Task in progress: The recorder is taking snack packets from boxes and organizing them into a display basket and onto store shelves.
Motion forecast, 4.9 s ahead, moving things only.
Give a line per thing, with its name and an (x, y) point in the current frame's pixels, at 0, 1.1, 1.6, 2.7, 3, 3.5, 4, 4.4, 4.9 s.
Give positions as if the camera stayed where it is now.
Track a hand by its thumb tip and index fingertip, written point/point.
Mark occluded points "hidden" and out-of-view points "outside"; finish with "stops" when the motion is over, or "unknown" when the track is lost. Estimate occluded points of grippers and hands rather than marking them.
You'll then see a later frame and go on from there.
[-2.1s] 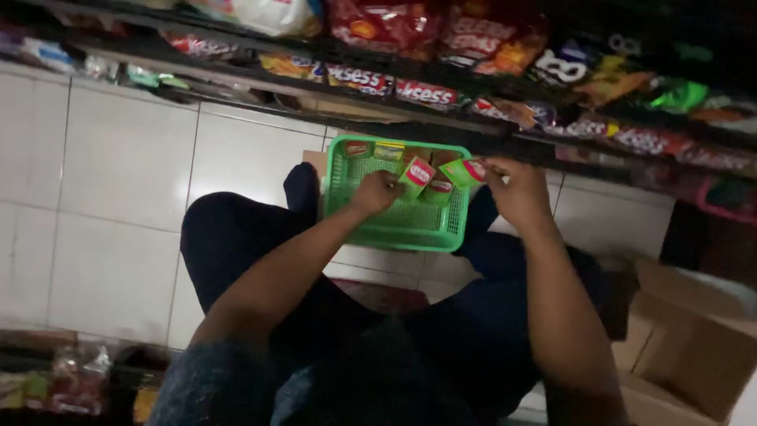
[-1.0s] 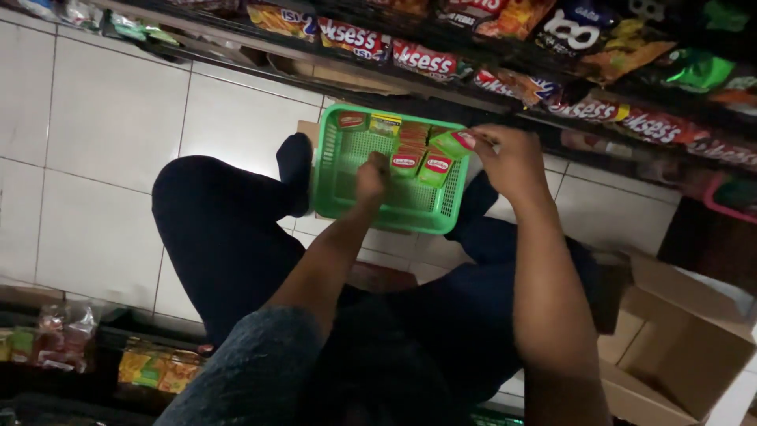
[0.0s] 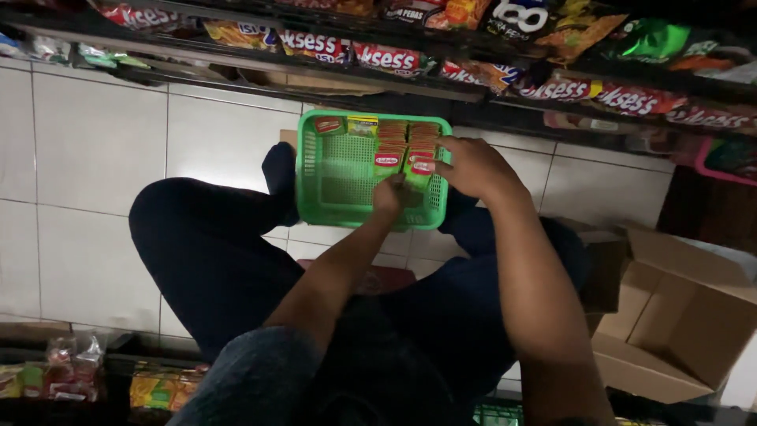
green Ladaku sachet with red label: (420, 168) (423, 165) (436, 166) (436, 166) (436, 166) (436, 166) hidden hidden hidden
bunch of green Ladaku sachets: hidden hidden hidden (536, 255) (555, 260) (644, 217) (424, 158) (380, 150) (380, 153)
green Ladaku sachet with red label: hidden hidden hidden hidden hidden (706, 232) (484, 176) (434, 173) (430, 169)
left hand: (409, 184)/(403, 180) (413, 205)/(424, 185) (473, 194)/(475, 187) (605, 259)/(590, 232) (601, 256)/(589, 229) (611, 259)/(618, 194) (413, 182)/(407, 172) (369, 164)/(363, 147) (363, 160)/(365, 150)
right hand: (431, 170)/(435, 142) (432, 170)/(439, 144) (568, 203)/(577, 165) (550, 256)/(557, 257) (572, 261)/(577, 262) (671, 234)/(692, 224) (499, 183)/(503, 178) (458, 162)/(457, 166) (444, 174)/(434, 175)

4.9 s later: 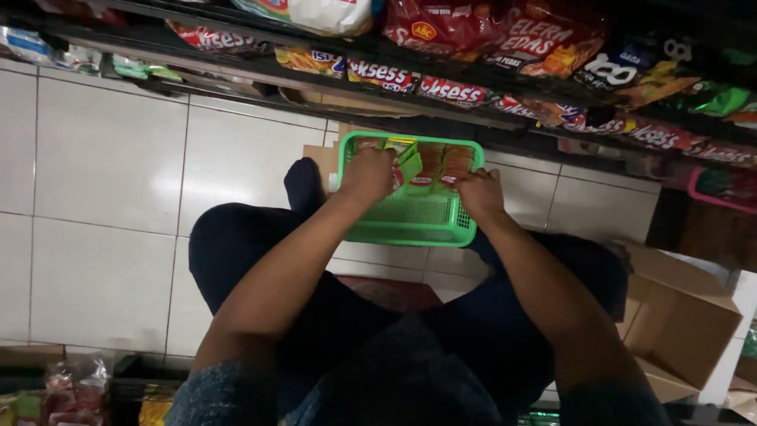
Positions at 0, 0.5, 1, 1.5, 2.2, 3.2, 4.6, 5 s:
bunch of green Ladaku sachets: (405, 168) (401, 168) (400, 168) (404, 174) (405, 168) (416, 202) (396, 186) (415, 182)
green Ladaku sachet with red label: hidden hidden hidden hidden (453, 159) (427, 168) (445, 188) (448, 191)
left hand: (389, 174)/(389, 164) (391, 173)/(390, 167) (390, 172)/(391, 164) (397, 179)/(395, 168) (394, 164)/(395, 139) (410, 191)/(406, 179) (393, 191)/(388, 183) (415, 192)/(419, 167)
right hand: (461, 190)/(450, 190) (442, 214)/(442, 208) (443, 217)/(446, 206) (424, 179)/(435, 158) (467, 160)/(467, 153) (440, 171)/(440, 170) (454, 184)/(456, 181) (414, 202)/(425, 156)

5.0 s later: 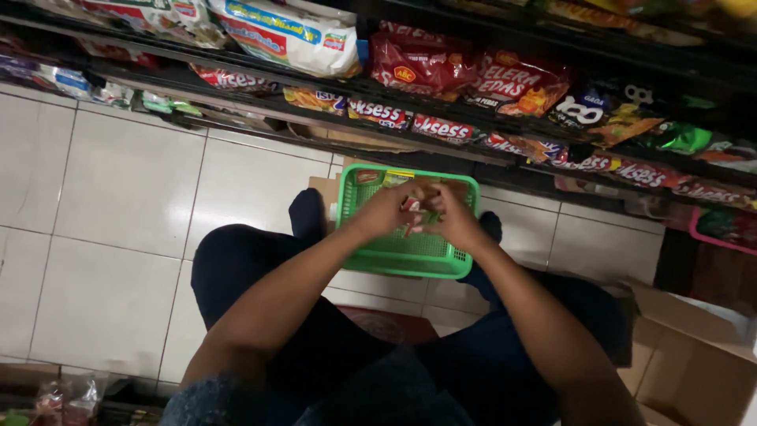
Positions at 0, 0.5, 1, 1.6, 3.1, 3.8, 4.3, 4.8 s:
green Ladaku sachet with red label: hidden (462, 201) (473, 186) (470, 184) (426, 223) (429, 221) (437, 221) (442, 221)
left hand: (417, 219)/(421, 196) (412, 201)/(412, 194) (403, 222)/(402, 220) (409, 242)/(409, 230) (419, 236)/(415, 234) (435, 247)/(430, 241) (433, 250)/(437, 235) (440, 246)/(441, 238)
right hand: (417, 229)/(428, 186) (470, 201)/(473, 191) (486, 184)/(491, 173) (488, 183)/(491, 175) (484, 202)/(484, 192) (485, 206)/(486, 192) (476, 210)/(478, 195) (482, 215)/(485, 192)

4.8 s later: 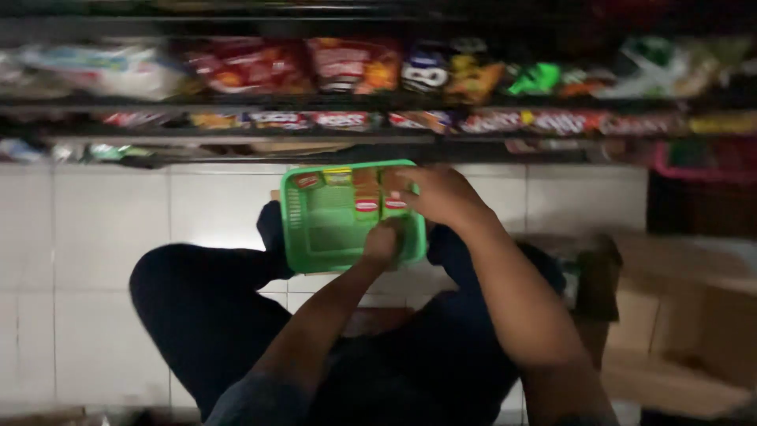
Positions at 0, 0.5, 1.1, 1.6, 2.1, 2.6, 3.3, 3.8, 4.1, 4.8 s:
bunch of red and lime seasoning sachets: hidden hidden hidden hidden (542, 261) (616, 261) (313, 205) (231, 160) (232, 159) (239, 159)
red and lime seasoning sachet: hidden hidden hidden hidden hidden hidden (339, 224) (334, 199) (336, 197) (340, 194)
left hand: (401, 235)/(401, 227) (580, 261)/(567, 242) (586, 248)/(560, 238) (585, 247)/(564, 236) (587, 245)/(565, 235) (609, 252)/(589, 212) (315, 224)/(319, 189) (242, 171)/(234, 150) (242, 170)/(239, 150) (248, 170)/(236, 148)
right hand: (396, 199)/(398, 175) (603, 226)/(594, 234) (516, 257)/(508, 259) (528, 255)/(539, 250) (549, 269)/(551, 270) (602, 276)/(625, 265) (355, 212)/(360, 206) (330, 197)/(329, 193) (330, 198)/(332, 194) (320, 232)/(314, 210)

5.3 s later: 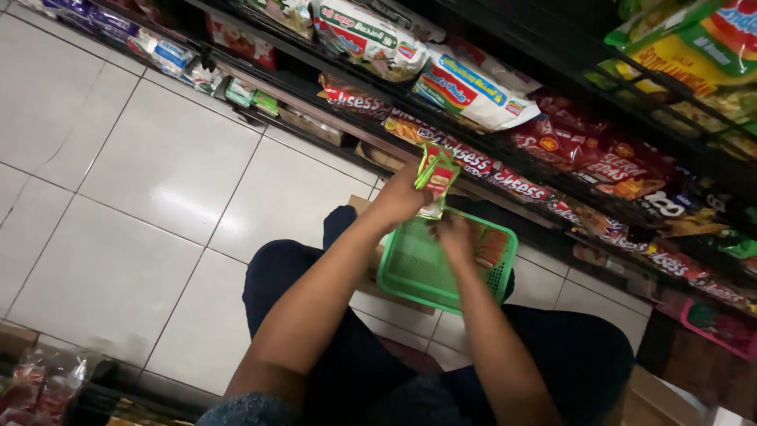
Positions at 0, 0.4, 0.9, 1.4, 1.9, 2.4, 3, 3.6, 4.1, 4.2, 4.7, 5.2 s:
bunch of red and lime seasoning sachets: (436, 178) (454, 190) (444, 164) (447, 166) (443, 170) (448, 175) (435, 158) (437, 161) (437, 162) (437, 162) (439, 169) (442, 172)
red and lime seasoning sachet: hidden (463, 210) (450, 220) (454, 219) hidden hidden hidden hidden hidden hidden hidden hidden
red and lime seasoning sachet: hidden hidden hidden hidden hidden (460, 205) (456, 219) (457, 221) (458, 221) (458, 221) hidden hidden
left hand: (435, 195)/(437, 168) (455, 204)/(456, 186) (442, 176)/(440, 151) (446, 177)/(440, 150) (442, 180)/(437, 150) (443, 194)/(441, 175) (429, 174)/(421, 144) (432, 178)/(427, 147) (429, 180)/(426, 148) (430, 180)/(426, 148) (430, 182)/(427, 153) (433, 185)/(432, 175)
right hand: (438, 217)/(435, 213) (468, 212)/(474, 203) (441, 231)/(446, 224) (434, 222)/(437, 218) (444, 214)/(451, 203) (476, 209)/(482, 202) (435, 227)/(437, 222) (437, 221)/(437, 216) (434, 221)/(437, 216) (434, 221)/(436, 216) (449, 209)/(452, 201) (467, 215)/(469, 208)

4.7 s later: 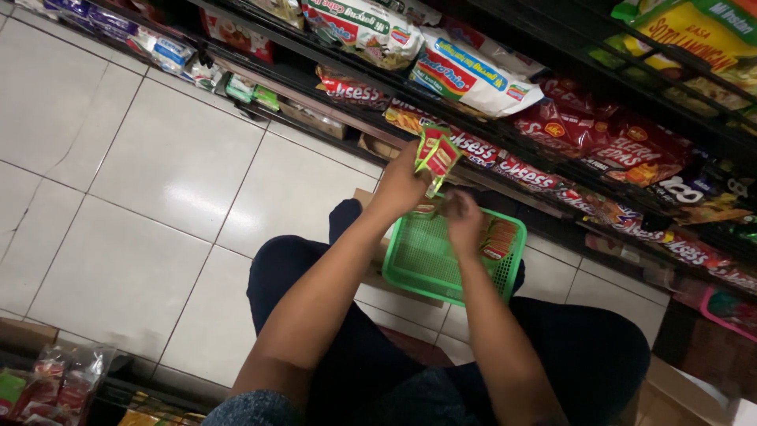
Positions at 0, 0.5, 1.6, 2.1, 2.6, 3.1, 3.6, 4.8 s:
bunch of red and lime seasoning sachets: (436, 159) (440, 162) (441, 164) (443, 164) (438, 179) (451, 202) (430, 212) (413, 203)
left hand: (428, 172)/(424, 142) (431, 175)/(429, 165) (440, 173)/(432, 167) (438, 174)/(431, 168) (432, 184)/(427, 175) (446, 203)/(438, 195) (429, 213)/(430, 202) (414, 229)/(418, 205)
right hand: (449, 199)/(452, 192) (467, 205)/(469, 198) (432, 220)/(436, 212) (407, 245)/(410, 213) (422, 245)/(425, 222) (537, 283)/(541, 265) (540, 289)/(542, 261) (544, 291)/(547, 264)

